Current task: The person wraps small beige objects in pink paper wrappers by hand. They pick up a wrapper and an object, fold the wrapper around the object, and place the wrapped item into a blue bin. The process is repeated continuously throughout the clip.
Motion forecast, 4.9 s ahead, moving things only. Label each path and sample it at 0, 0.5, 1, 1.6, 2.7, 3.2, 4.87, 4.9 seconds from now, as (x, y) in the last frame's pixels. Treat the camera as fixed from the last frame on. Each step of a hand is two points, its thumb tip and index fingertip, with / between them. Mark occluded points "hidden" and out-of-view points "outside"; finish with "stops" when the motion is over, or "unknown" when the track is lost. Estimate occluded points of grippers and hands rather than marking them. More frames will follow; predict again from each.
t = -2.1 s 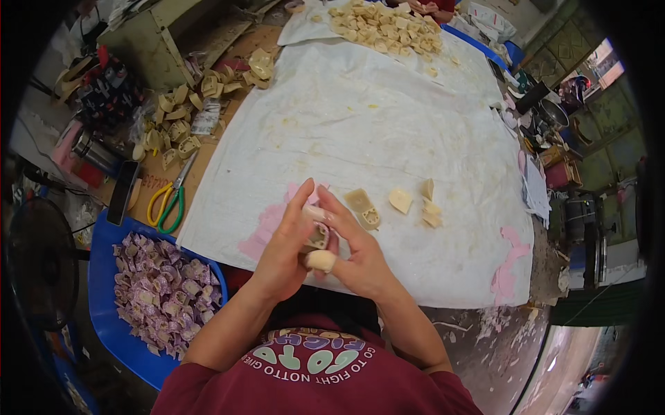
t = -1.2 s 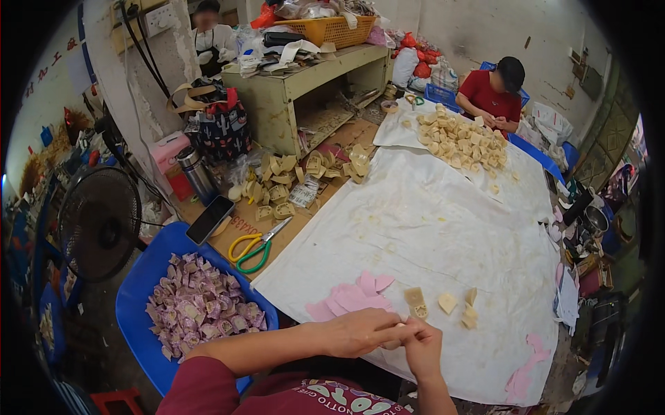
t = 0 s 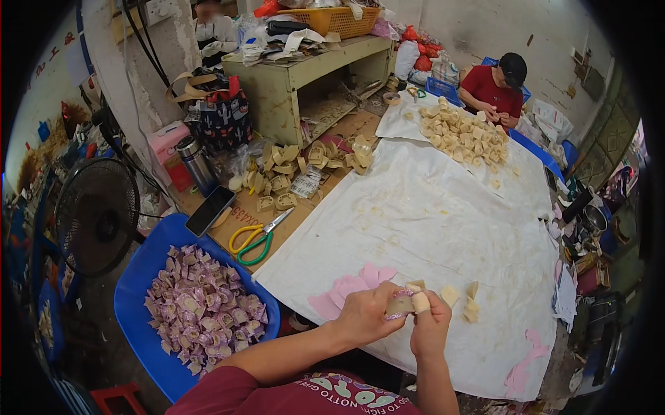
beige plastic piece in pink glitter wrapper: (400, 304) (395, 299) (390, 287) (389, 310) (396, 307) (199, 294) hidden hidden
beige plastic heel-shaped piece: (417, 285) (417, 285) (417, 285) (417, 285) (417, 285) (417, 288) (436, 285) (436, 285)
beige plastic piece with holes: (424, 302) (424, 302) (424, 302) (424, 302) (424, 302) (423, 304) (438, 305) (438, 305)
pink paper wrapper: hidden hidden hidden hidden hidden (371, 276) (375, 297) (376, 297)
left hand: (404, 313)/(397, 290) (403, 307)/(388, 288) (384, 291)/(384, 259) (390, 299)/(405, 300) (387, 319)/(391, 307) (205, 300)/(196, 276) (366, 300)/(369, 299) (367, 297)/(370, 298)
right hand: (416, 296)/(411, 285) (408, 301)/(404, 286) (412, 296)/(408, 284) (392, 310)/(375, 321) (397, 320)/(400, 310) (414, 303)/(426, 284) (386, 302)/(380, 292) (385, 302)/(379, 292)

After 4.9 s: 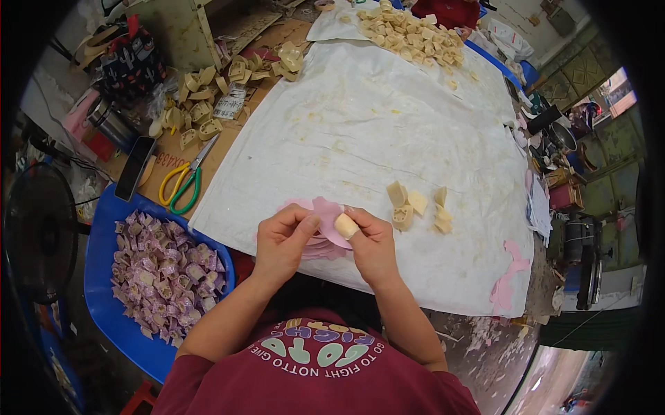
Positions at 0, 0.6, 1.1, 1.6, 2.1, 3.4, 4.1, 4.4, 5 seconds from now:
beige plastic heel-shaped piece: (396, 193) (396, 193) (396, 193) (396, 193) (396, 193) (404, 224) (340, 252) (341, 251) (347, 238)
cream plastic heel-shaped piece: (418, 202) (418, 202) (418, 202) (418, 202) (418, 202) (430, 170) (422, 164) stops
beige plastic piece with holes: (403, 217) (403, 217) (403, 217) (403, 217) (403, 217) (424, 214) (424, 222) stops
pink paper wrapper: (326, 218) (269, 209) (299, 218) (308, 223) (317, 220) (291, 208) (325, 223) (320, 223) (330, 216)
left hand: (315, 220)/(320, 220) (250, 200)/(259, 208) (278, 211)/(285, 219) (282, 206)/(286, 217) (326, 232)/(335, 227) (277, 192)/(295, 187) (309, 221)/(337, 198) (310, 219)/(338, 195) (323, 219)/(339, 218)
right hand: (339, 222)/(330, 211) (332, 235)/(327, 220) (324, 230)/(318, 216) (340, 223)/(344, 197) (333, 239)/(333, 233) (410, 226)/(416, 218) (347, 258)/(354, 235) (350, 257)/(355, 238) (359, 252)/(365, 238)

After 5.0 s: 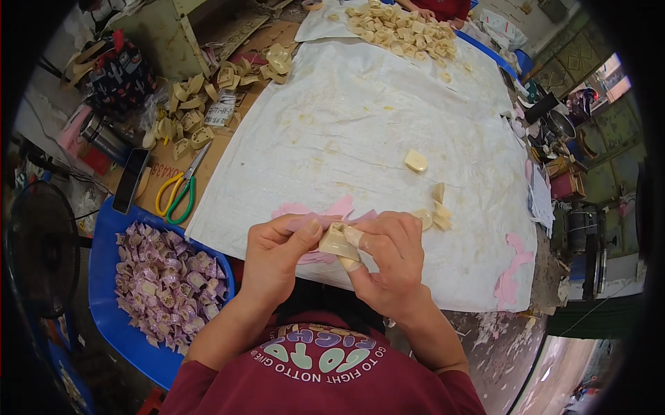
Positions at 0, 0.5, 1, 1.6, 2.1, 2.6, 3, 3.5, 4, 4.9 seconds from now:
beige plastic heel-shaped piece: (339, 242) (343, 240) (345, 239) (345, 239) (339, 246) (327, 252) (336, 256) (336, 234) (335, 246) (322, 228)
pink paper wrapper: (320, 221) (331, 227) (360, 221) (327, 242) (318, 236) (346, 232) (356, 244) (346, 236) (343, 248) (322, 230)
left hand: (314, 223)/(331, 221) (317, 238)/(335, 227) (322, 239)/(333, 225) (326, 233)/(341, 219) (326, 237)/(332, 234) (315, 264)/(318, 257) (320, 266)/(330, 260) (327, 246)/(334, 238) (335, 231)/(330, 230) (299, 202)/(319, 191)
right hand: (353, 255)/(357, 241) (353, 253)/(357, 240) (358, 252)/(359, 237) (343, 252)/(345, 240) (335, 253)/(343, 244) (363, 253)/(384, 194) (376, 251)/(361, 242) (346, 249)/(350, 230) (350, 244)/(347, 235) (331, 251)/(332, 242)

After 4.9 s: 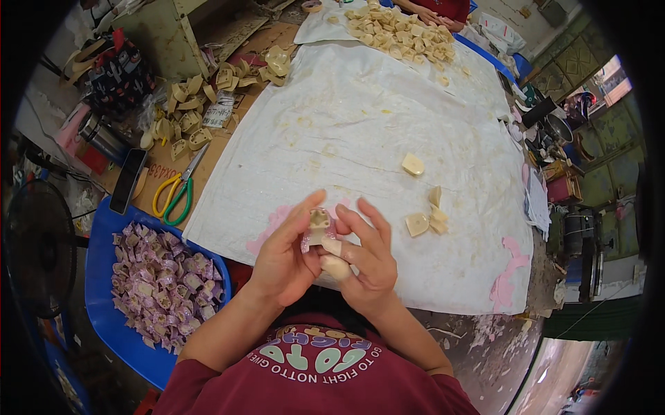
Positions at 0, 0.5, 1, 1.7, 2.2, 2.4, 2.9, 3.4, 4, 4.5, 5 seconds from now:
beige plastic heel-shaped piece: (320, 230) (321, 242) (321, 232) (335, 243) (335, 257) (331, 252) (333, 239) (334, 230) (329, 229) (339, 243) (333, 229)
pink paper wrapper: (320, 232) (321, 242) (326, 231) (335, 243) (330, 258) (326, 255) (333, 242) (334, 230) (332, 229) (339, 233) (333, 227)
left hand: (297, 204)/(317, 193) (311, 222)/(312, 184) (316, 213)/(314, 184) (334, 259)/(343, 190) (314, 265)/(335, 232) (316, 265)/(327, 232) (338, 252)/(323, 230) (343, 242)/(320, 229) (320, 230)/(322, 193) (330, 240)/(341, 218) (328, 243)/(328, 231)
right hand: (329, 254)/(329, 244) (330, 241)/(323, 211) (322, 249)/(322, 213) (361, 230)/(345, 212) (344, 246)/(334, 241) (344, 243)/(336, 236) (348, 227)/(338, 216) (351, 225)/(339, 210) (352, 230)/(344, 220) (349, 238)/(331, 255) (372, 225)/(356, 230)

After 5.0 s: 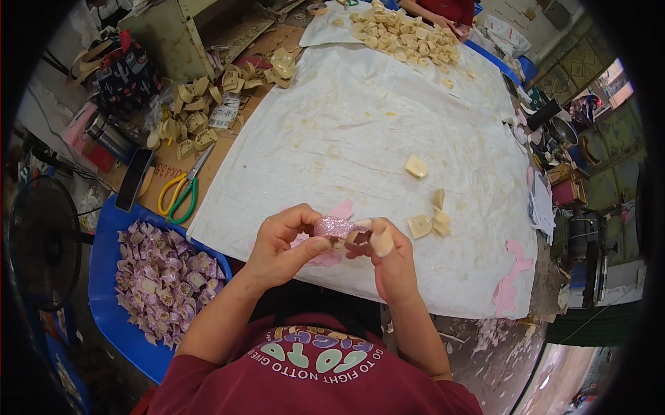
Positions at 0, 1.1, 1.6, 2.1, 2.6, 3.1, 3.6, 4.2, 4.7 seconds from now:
beige plastic heel-shaped piece: (334, 229) (152, 269) hidden hidden hidden hidden hidden hidden hidden
cream plastic heel-shaped piece: (417, 167) (417, 167) (417, 167) (414, 173) (333, 218) (315, 253) (318, 245) (335, 239) (334, 245)
pink paper wrapper: (334, 227) (152, 269) hidden hidden hidden hidden hidden hidden hidden
pink paper wrapper: (342, 210) (334, 220) (336, 241) (289, 198) (295, 220) (295, 228) (300, 227) (323, 232) (338, 223)
left hand: (329, 243)/(328, 231) (164, 260)/(144, 244) (331, 235)/(350, 242) (271, 188)/(290, 182) (291, 209)/(316, 204) (288, 228)/(318, 208) (297, 228)/(328, 210) (316, 235)/(329, 227) (329, 247)/(338, 208)
right hand: (372, 225)/(356, 231) (335, 237)/(349, 214) (351, 271)/(340, 247) (421, 178)/(418, 170) (340, 231)/(348, 202) (330, 260)/(337, 243) (335, 253)/(343, 239) (345, 252)/(349, 240) (349, 255)/(347, 241)

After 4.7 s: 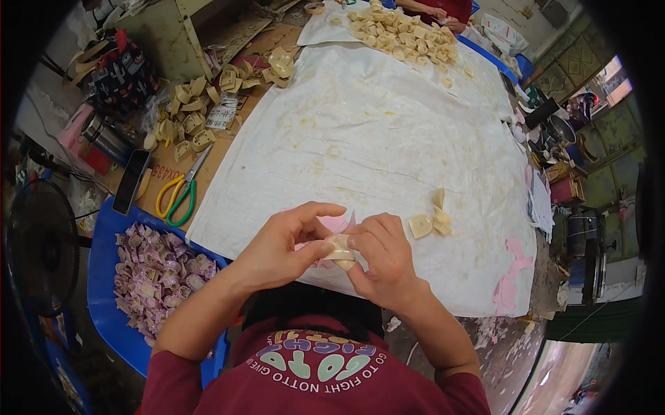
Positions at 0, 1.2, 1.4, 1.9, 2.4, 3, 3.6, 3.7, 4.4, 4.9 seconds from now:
cream plastic heel-shaped piece: (339, 248) (325, 243) (349, 267) (344, 252) (349, 242) (347, 243) (357, 226) (359, 226) (342, 239) (338, 239)
pink paper wrapper: (341, 225) (343, 233) (368, 248) (361, 247) (357, 242) (345, 254) (343, 224) (345, 222) (334, 236) (336, 237)
left hand: (332, 250)/(341, 211) (316, 259)/(320, 250) (331, 282)/(334, 278) (332, 264)/(340, 258) (336, 253)/(339, 244) (341, 243)/(338, 238) (342, 234)/(342, 218) (335, 220)/(352, 215) (330, 216)/(333, 183) (338, 230)/(335, 184)
right hand: (352, 257)/(351, 244) (347, 267)/(368, 218) (377, 257)/(356, 232) (366, 263)/(355, 242) (348, 258)/(352, 240) (353, 249)/(352, 235) (373, 230)/(371, 220) (372, 237)/(372, 224) (341, 236)/(334, 204) (329, 259)/(333, 210)

